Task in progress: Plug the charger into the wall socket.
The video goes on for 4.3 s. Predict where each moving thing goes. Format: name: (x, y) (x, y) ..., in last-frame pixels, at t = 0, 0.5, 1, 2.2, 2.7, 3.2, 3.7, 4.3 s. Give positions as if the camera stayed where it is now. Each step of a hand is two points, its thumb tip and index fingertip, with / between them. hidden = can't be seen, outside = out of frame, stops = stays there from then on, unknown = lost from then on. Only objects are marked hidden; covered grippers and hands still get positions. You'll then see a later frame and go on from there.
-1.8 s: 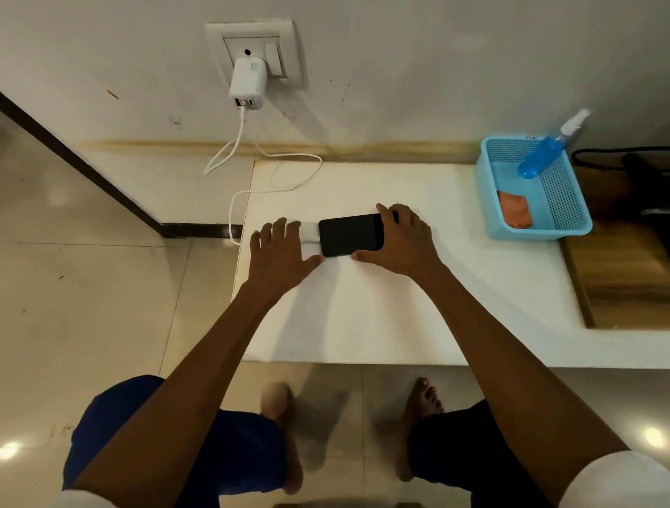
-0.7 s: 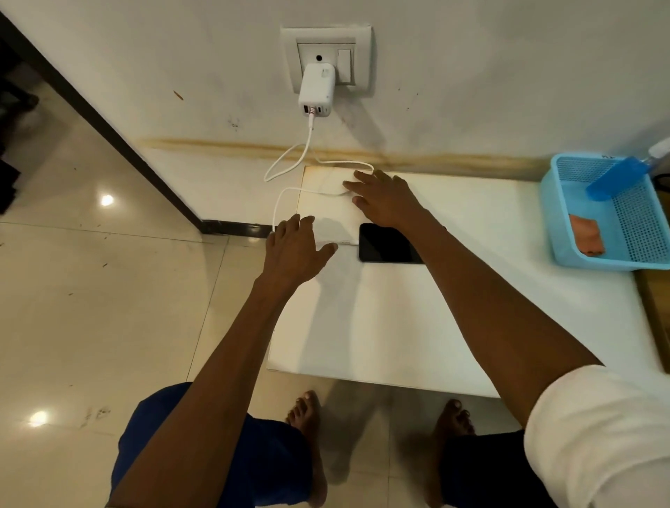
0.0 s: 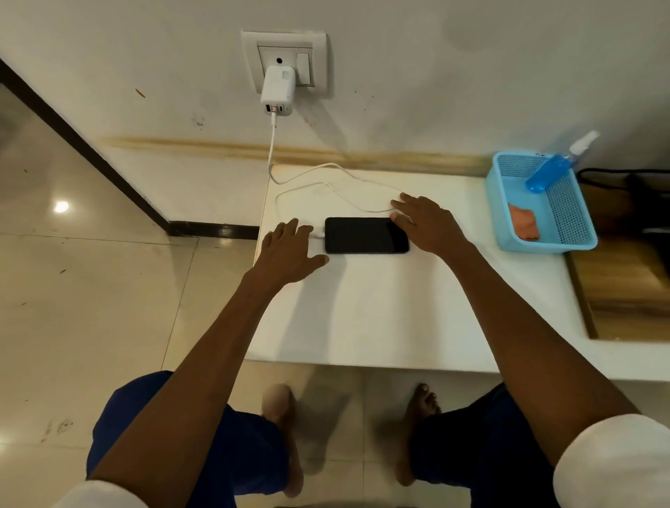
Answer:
left hand: (325, 255)/(307, 224) (315, 252)/(289, 221) (302, 256)/(266, 224) (296, 237)/(265, 204) (306, 239)/(278, 204) (304, 238)/(278, 206) (303, 234)/(278, 202) (300, 224)/(275, 198)
right hand: (397, 215)/(396, 203) (394, 226)/(403, 207) (386, 261)/(405, 212) (377, 228)/(396, 198) (411, 202)/(406, 191) (420, 214)/(413, 194) (408, 208)/(396, 194) (385, 202)/(384, 190)

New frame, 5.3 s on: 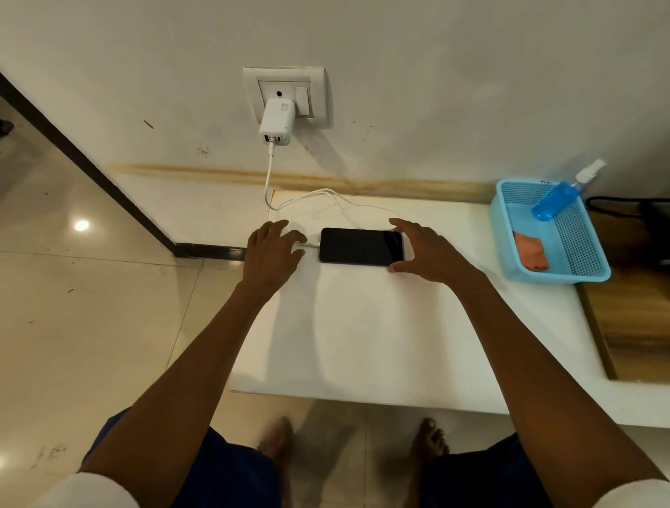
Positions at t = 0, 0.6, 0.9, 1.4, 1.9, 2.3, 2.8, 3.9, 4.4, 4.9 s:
white charging cable: (330, 193) (328, 192) (316, 193) stops
left hand: (299, 250)/(299, 239) (296, 240)/(299, 242) (274, 226)/(275, 204) (236, 190)/(246, 188) (233, 192)/(243, 189) (234, 192)/(243, 186) (237, 193)/(248, 189) (232, 185)/(239, 200) (351, 260)/(355, 262) (461, 292)/(460, 270)
right hand: (388, 269)/(393, 220) (391, 268)/(392, 221) (384, 242)/(390, 212) (280, 132)/(282, 156) (279, 118)/(280, 144) (305, 111)/(300, 139) (305, 109)/(298, 142) (261, 135)/(259, 164) (416, 242)/(405, 250) (545, 286)/(588, 285)

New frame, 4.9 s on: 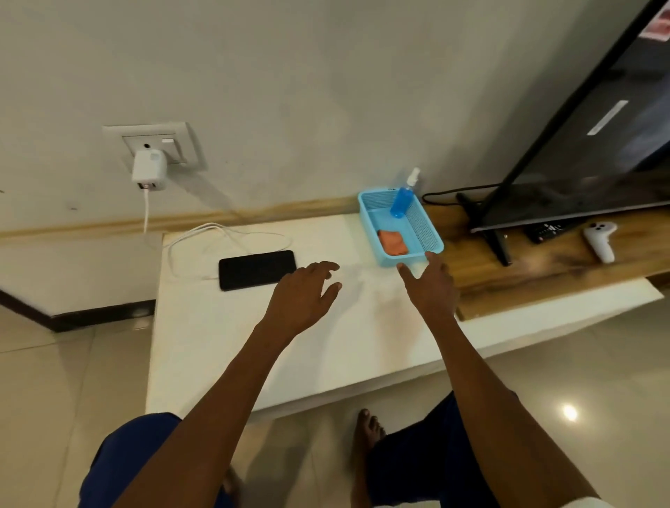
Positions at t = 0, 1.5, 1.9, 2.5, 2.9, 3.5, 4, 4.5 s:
left hand: (338, 282)/(336, 265) (389, 248)/(391, 246) (392, 250)/(392, 245) (403, 243)/(388, 222) (404, 256)/(390, 223) (404, 260)/(376, 222) (395, 254)/(374, 228) (394, 255)/(375, 229)
right hand: (400, 264)/(428, 256) (430, 252)/(443, 242) (436, 253)/(444, 238) (411, 212)/(422, 203) (399, 197)/(412, 188) (409, 203)/(424, 199) (388, 238)/(387, 233) (396, 231)/(395, 220)

